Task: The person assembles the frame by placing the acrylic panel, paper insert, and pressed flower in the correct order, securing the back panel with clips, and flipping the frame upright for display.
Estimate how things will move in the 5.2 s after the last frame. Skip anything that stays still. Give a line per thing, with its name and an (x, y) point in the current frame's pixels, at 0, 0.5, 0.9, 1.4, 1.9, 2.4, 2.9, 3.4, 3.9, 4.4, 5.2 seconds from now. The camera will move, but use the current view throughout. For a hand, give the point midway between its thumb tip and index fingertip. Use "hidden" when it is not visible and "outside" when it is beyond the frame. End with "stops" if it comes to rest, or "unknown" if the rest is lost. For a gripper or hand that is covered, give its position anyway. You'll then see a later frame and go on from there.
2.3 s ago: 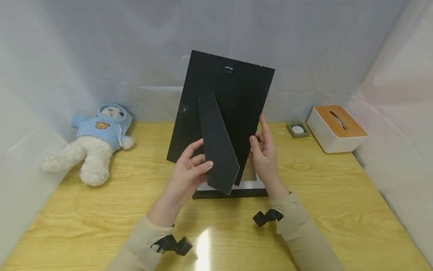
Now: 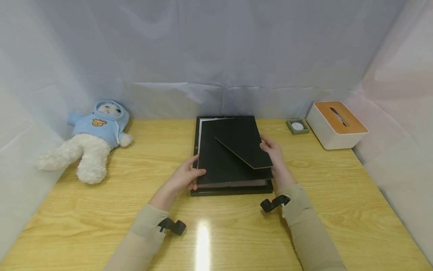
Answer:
left hand: (198, 161) (195, 161) (196, 161) (195, 161) (195, 161) (195, 162) (194, 163) (193, 160) (195, 151) (197, 141) (197, 141)

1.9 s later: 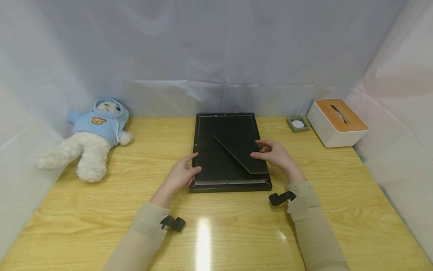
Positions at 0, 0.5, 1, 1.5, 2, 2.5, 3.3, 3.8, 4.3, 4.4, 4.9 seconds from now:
left hand: (195, 159) (195, 160) (194, 161) (193, 159) (194, 149) (197, 139) stops
right hand: (247, 146) (246, 148) (248, 150) (250, 151) (250, 150) (252, 152) (253, 153) unknown

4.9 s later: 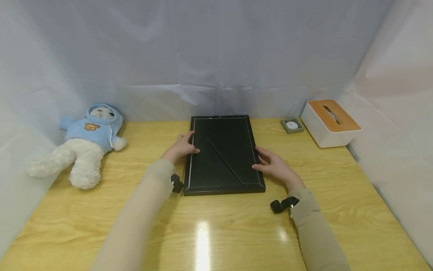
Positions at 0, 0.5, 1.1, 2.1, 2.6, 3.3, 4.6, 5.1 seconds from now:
left hand: (191, 140) (195, 161) (217, 181) (217, 179) (215, 181) (215, 176) (228, 176) (228, 177)

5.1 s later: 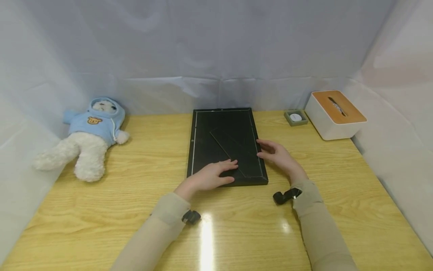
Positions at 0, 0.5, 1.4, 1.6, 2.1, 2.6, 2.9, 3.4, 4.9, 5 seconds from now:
left hand: (230, 171) (230, 171) (229, 171) (229, 171) (229, 171) (229, 171) (229, 171) (229, 171) (188, 151) (188, 151)
right hand: (250, 146) (250, 145) (246, 131) (246, 131) (245, 131) (244, 132) (244, 132) (248, 135) (250, 143) (250, 143)

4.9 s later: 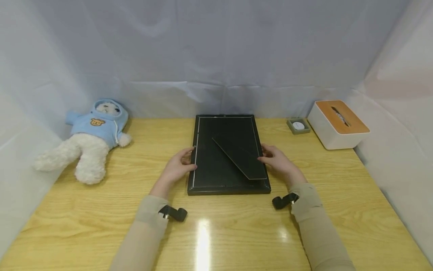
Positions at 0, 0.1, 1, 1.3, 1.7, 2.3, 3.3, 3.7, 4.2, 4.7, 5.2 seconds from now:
black back panel with stand: (227, 151) (227, 150) (226, 136) (226, 129) (224, 126) (228, 127) (225, 122) (229, 125) (234, 125) (240, 133) (244, 131)
black picture frame with white mat and pressed flower: (227, 152) (227, 152) (226, 136) (226, 128) (224, 124) (228, 124) (225, 119) (229, 119) (234, 120) (239, 126) (244, 129)
left hand: (190, 155) (191, 155) (183, 146) (184, 141) (179, 134) (179, 134) (180, 134) (183, 137) (187, 141) (207, 149) (229, 160)
right hand: (253, 149) (253, 149) (255, 138) (259, 133) (260, 128) (264, 125) (245, 143) (247, 154) (279, 109) (263, 95) (265, 103)

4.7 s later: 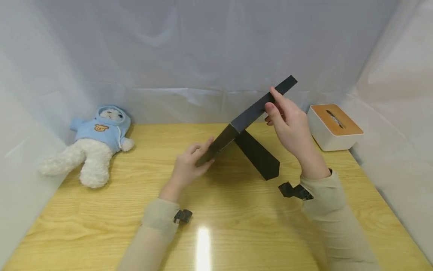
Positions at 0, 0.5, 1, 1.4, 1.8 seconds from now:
black back panel with stand: (240, 133) (244, 131) (242, 132) (238, 137) (232, 137)
black picture frame with white mat and pressed flower: (239, 127) (244, 130) (242, 132) (238, 137) (232, 137)
left hand: (208, 150) (229, 160) (242, 161) (209, 140) (178, 135)
right hand: (261, 98) (263, 105) (267, 114) (270, 110) (271, 100)

